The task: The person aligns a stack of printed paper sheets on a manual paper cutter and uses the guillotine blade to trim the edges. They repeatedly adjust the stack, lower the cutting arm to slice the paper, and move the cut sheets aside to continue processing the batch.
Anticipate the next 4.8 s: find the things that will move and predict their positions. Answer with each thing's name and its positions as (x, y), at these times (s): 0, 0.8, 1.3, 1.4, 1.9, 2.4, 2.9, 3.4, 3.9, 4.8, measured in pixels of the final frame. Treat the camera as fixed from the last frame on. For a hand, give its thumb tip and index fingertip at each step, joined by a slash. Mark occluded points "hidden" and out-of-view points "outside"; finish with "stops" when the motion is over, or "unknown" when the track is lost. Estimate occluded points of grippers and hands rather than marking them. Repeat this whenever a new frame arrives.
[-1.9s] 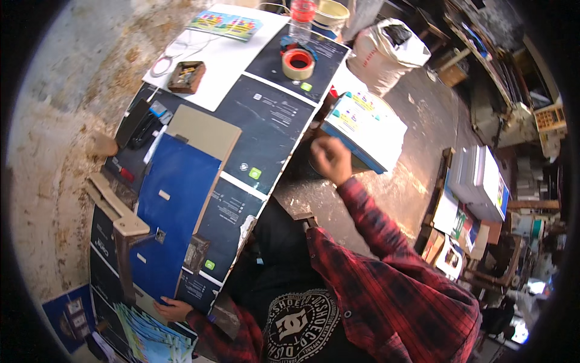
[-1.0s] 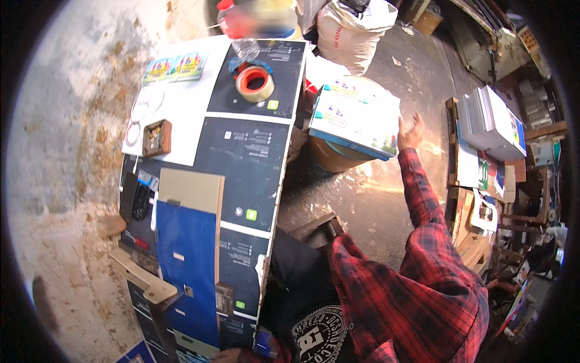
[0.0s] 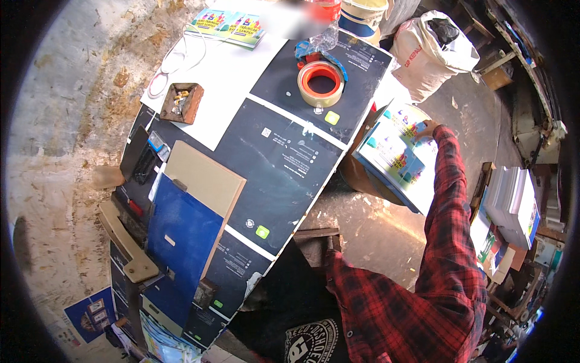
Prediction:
thick stack of printed blue sheets: (401, 152) (413, 155) (370, 247) (316, 307) (234, 335) (264, 334) (246, 334) (215, 322) (208, 306) (207, 294)
left hand: (216, 305)/(206, 304) (221, 360)/(224, 358) outside outside/(165, 359) (186, 331)/(192, 320) (178, 328)/(183, 319) (172, 329)/(182, 316) outside/(172, 342) (204, 331)/(182, 327) (209, 322)/(173, 311)
right hand: (415, 142)/(420, 130) (428, 144)/(435, 132) (439, 220)/(442, 184) (372, 274)/(352, 260) (252, 320)/(229, 311) (311, 314)/(295, 304) (286, 316)/(265, 308) (207, 317)/(202, 314) (220, 298)/(193, 291) (234, 287)/(212, 255)

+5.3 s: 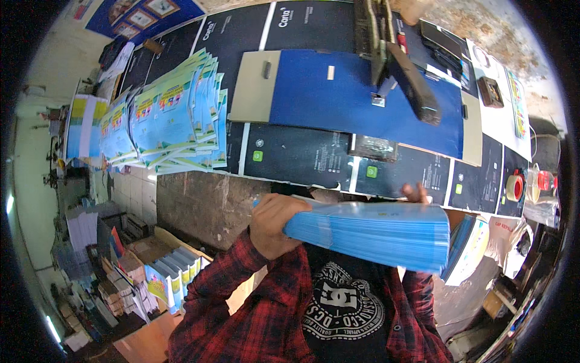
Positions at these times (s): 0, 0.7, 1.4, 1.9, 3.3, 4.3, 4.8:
thick stack of printed blue sheets: (358, 232) (292, 199) (282, 51) (291, 56) (276, 44) (286, 55) (297, 37)
left hand: (309, 225)/(310, 204) (272, 174)/(258, 144) (238, 37)/(250, 22) (250, 80)/(256, 54) (256, 85)/(266, 71) (268, 83)/(266, 66) (271, 50)/(272, 42)
right hand: (421, 211)/(415, 185) (314, 186)/(317, 134) (292, 59)/(305, 30) (308, 86)/(322, 48) (314, 94)/(337, 61) (311, 81)/(323, 53) (295, 54)/(304, 37)

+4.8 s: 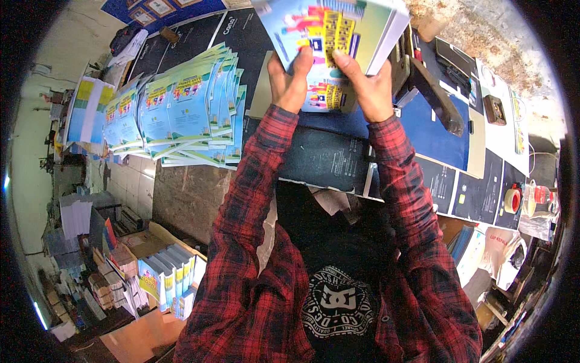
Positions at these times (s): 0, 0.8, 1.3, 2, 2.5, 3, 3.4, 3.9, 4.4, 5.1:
thick stack of printed blue sheets: (331, 45) (322, 50) (324, 53) (331, 55) (328, 53) (327, 40) (321, 49) (325, 46) (321, 50) (217, 34)
left hand: (305, 54)/(303, 47) (313, 66)/(308, 59) (305, 89)/(297, 68) (308, 86)/(300, 61) (314, 70)/(305, 59) (312, 53)/(305, 47) (311, 69)/(303, 58) (313, 67)/(305, 55) (308, 66)/(300, 57) (240, 71)/(143, 58)
right hand: (330, 61)/(337, 46) (332, 73)/(343, 56) (340, 96)/(361, 62) (339, 92)/(355, 66) (325, 84)/(345, 66) (325, 70)/(344, 58) (321, 82)/(342, 65) (327, 80)/(346, 65) (323, 82)/(340, 67) (325, 165)/(372, 84)

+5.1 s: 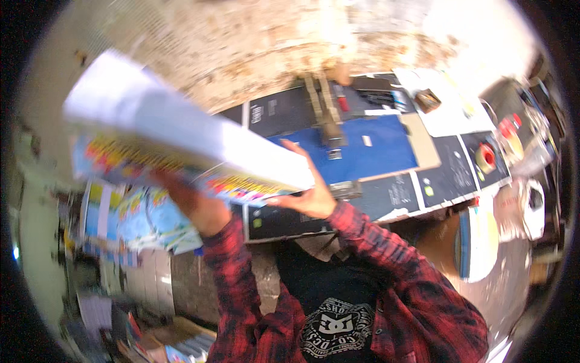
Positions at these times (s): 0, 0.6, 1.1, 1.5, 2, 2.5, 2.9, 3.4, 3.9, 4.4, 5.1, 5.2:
thick stack of printed blue sheets: (190, 145) (434, 107) (465, 150) (452, 160) (451, 152) stops
thin printed booklet set: hidden hidden hidden hidden hidden hidden hidden (421, 221) (366, 185) (351, 167) (365, 160) (362, 159)
left hand: (204, 164)/(158, 162) (436, 102)/(416, 89) (454, 136)/(456, 153) (366, 188)/(366, 184) (288, 229)/(287, 225) (270, 264)/(270, 258) (322, 233)/(322, 220) (384, 230)/(372, 184) (327, 187)/(326, 183) (291, 176)/(298, 179) (305, 161)/(309, 165) (298, 161)/(303, 165)
right hand: (270, 204)/(285, 145) (441, 193)/(453, 179) (474, 197)/(472, 191) (463, 191)/(458, 192) (454, 162)/(470, 159) (448, 163)/(465, 162) (454, 154)/(467, 154) (437, 215)/(435, 215) (364, 156)/(365, 151) (345, 156)/(356, 141) (357, 151)/(371, 133) (351, 150)/(366, 132)

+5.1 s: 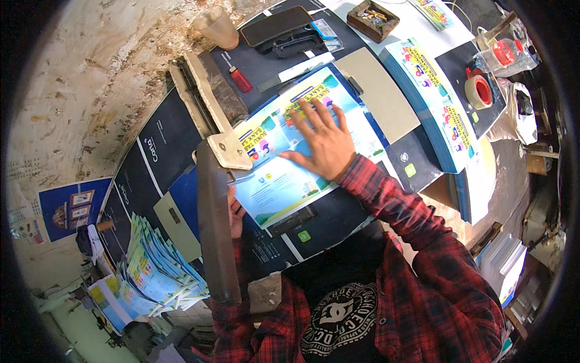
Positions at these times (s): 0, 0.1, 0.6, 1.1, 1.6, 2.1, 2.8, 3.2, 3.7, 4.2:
thin printed booklet set: (304, 150) (299, 150) (308, 148) (308, 147) (310, 145) (305, 146) (293, 154) (290, 159) (293, 156) (306, 140)
long metal lever arm of the heavy-duty stapler: (216, 222) (216, 222) (216, 222) (216, 222) (216, 222) (216, 222) (216, 222) (210, 210) (233, 187) (242, 191)
left hand: (228, 187)/(236, 183) (220, 191)/(230, 186) (234, 185)/(243, 181) (233, 186)/(240, 181) (236, 184)/(242, 179) (273, 200)/(249, 182) (277, 193)/(250, 176) (276, 192)/(249, 174) (276, 197)/(250, 177) (279, 186)/(261, 165)
right hand: (285, 153)/(296, 111) (275, 157)/(289, 113) (290, 149)/(306, 103) (288, 150)/(304, 102) (265, 167)/(275, 119) (283, 154)/(286, 109) (179, 167)/(170, 105) (200, 235)/(201, 166) (244, 225)/(230, 181) (346, 105)/(370, 73)

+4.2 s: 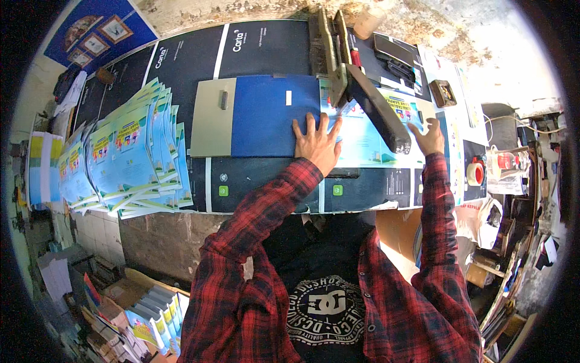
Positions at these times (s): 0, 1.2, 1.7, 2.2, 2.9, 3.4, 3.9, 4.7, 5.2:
thin printed booklet set: (372, 125) (340, 125) (340, 123) (342, 124) (309, 124) (306, 124) (304, 126) (313, 122) (297, 123)
long metal lever arm of the heavy-duty stapler: (379, 109) (379, 109) (350, 106) (372, 110) (372, 110) (372, 110) (353, 101) (383, 109) (383, 109)
left hand: (337, 142)/(338, 118) (307, 140)/(302, 117) (309, 142)/(304, 120) (294, 118)/(279, 113) (249, 115)/(249, 119) (317, 149)/(297, 118) (316, 146)/(295, 119) (320, 145)/(301, 117) (303, 141)/(282, 116)
right hand: (405, 123)/(426, 117) (362, 59)/(380, 33) (316, 143)/(344, 96) (375, 141)/(386, 114) (331, 146)/(347, 110) (336, 135)/(349, 110) (320, 106)/(344, 57) (387, 113)/(388, 106) (378, 116)/(372, 110)

